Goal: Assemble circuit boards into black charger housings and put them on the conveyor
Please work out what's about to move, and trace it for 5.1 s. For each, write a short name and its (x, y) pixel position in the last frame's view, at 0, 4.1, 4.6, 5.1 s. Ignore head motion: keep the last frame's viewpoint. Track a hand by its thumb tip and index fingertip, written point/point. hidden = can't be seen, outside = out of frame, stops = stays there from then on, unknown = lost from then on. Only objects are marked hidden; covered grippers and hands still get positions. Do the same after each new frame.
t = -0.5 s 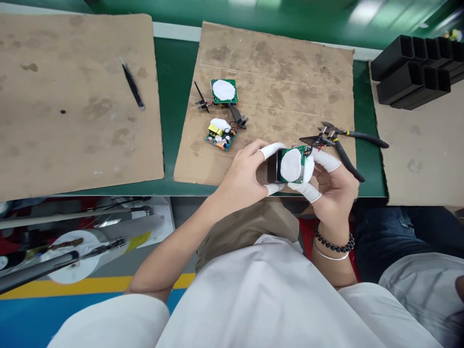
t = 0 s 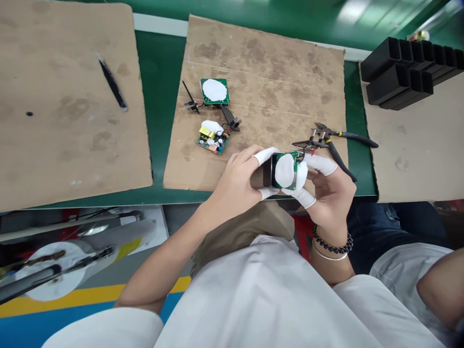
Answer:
black charger housing: (264, 172) (259, 183) stops
green circuit board with white pad and wired plug cover: (287, 171) (275, 201) (273, 199) (271, 197)
left hand: (275, 185)/(281, 154) (285, 192)/(278, 166) (291, 198)/(279, 165) (289, 198)/(278, 163)
right hand: (281, 194)/(298, 160) (271, 227)/(294, 181) unknown

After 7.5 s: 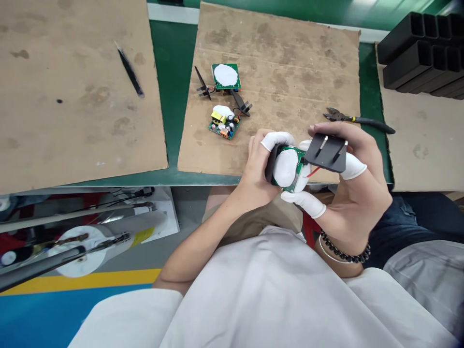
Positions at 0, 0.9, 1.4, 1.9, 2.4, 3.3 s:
black charger housing: (272, 165) (273, 161) (277, 157) (278, 151) (279, 152) (254, 176)
green circuit board with white pad and wired plug cover: (288, 168) (283, 161) (287, 157) (284, 148) (289, 149) (267, 171)
left hand: (304, 181)/(291, 145) (288, 169)/(288, 140) (293, 172)/(287, 142) (280, 170)/(282, 132) (283, 164)/(283, 131) (242, 184)/(252, 170)
right hand: (289, 189)/(300, 147) (282, 180)/(301, 137) (313, 133)/(321, 114) (300, 148)/(291, 136) (299, 143)/(304, 132) (273, 177)/(281, 177)

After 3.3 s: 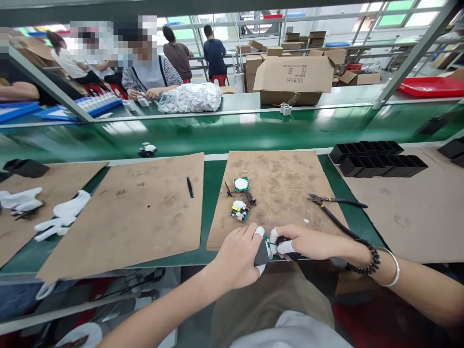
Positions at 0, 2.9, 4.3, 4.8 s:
black charger housing: (262, 252) hidden (219, 213) (218, 214)
green circuit board with white pad and wired plug cover: (271, 247) hidden hidden (288, 204)
right hand: (274, 253)/(280, 253) outside unknown

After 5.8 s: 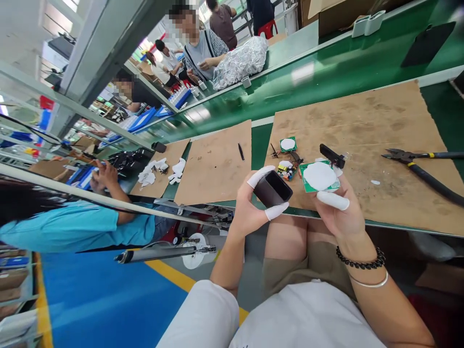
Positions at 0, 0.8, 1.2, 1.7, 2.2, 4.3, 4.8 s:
black charger housing: (273, 189) (269, 204) (262, 207) (264, 212) (319, 251) (316, 261) (317, 263)
green circuit board with white pad and wired plug cover: (320, 177) (301, 210) (291, 209) (285, 214) (343, 255) hidden (335, 273)
left hand: (289, 206)/(274, 169) (282, 235)/(283, 184) (269, 230)/(267, 189) (273, 237)/(270, 193) (337, 292)/(329, 232) (325, 308)/(322, 243) (325, 317)/(324, 246)
right hand: (310, 192)/(316, 166) (296, 231)/(306, 190) (284, 226)/(292, 204) (283, 227)/(286, 210) (338, 281)/(336, 237) unknown

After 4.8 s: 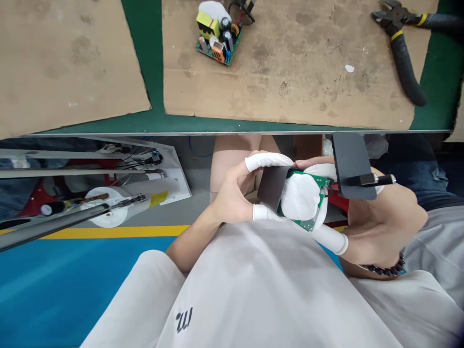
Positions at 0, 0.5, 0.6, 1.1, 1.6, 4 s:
black charger housing: (272, 188) (271, 189) (271, 189) (271, 189) (271, 190) (312, 34)
green circuit board with white pad and wired plug cover: (302, 198) (299, 199) (296, 199) (293, 200) (294, 200) (425, 37)
left hand: (281, 238)/(283, 167) (279, 235)/(282, 169) (279, 232)/(283, 169) (269, 236)/(279, 167) (270, 233)/(279, 174) unknown
right hand: (301, 214)/(311, 181) (299, 216)/(302, 186) (298, 215)/(301, 189) (299, 212)/(296, 197) (299, 215)/(297, 181) (430, 36)/(413, 37)

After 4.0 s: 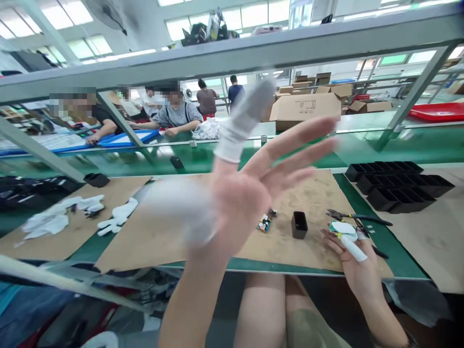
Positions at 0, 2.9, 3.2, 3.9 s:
black charger housing: (299, 224) (311, 243) (312, 244) (307, 244)
green circuit board with white pad and wired plug cover: (344, 231) hidden (337, 256) hidden
left hand: (274, 154)/(275, 117) (297, 252)/(329, 225) (296, 253)/(329, 226) (297, 250)/(325, 227)

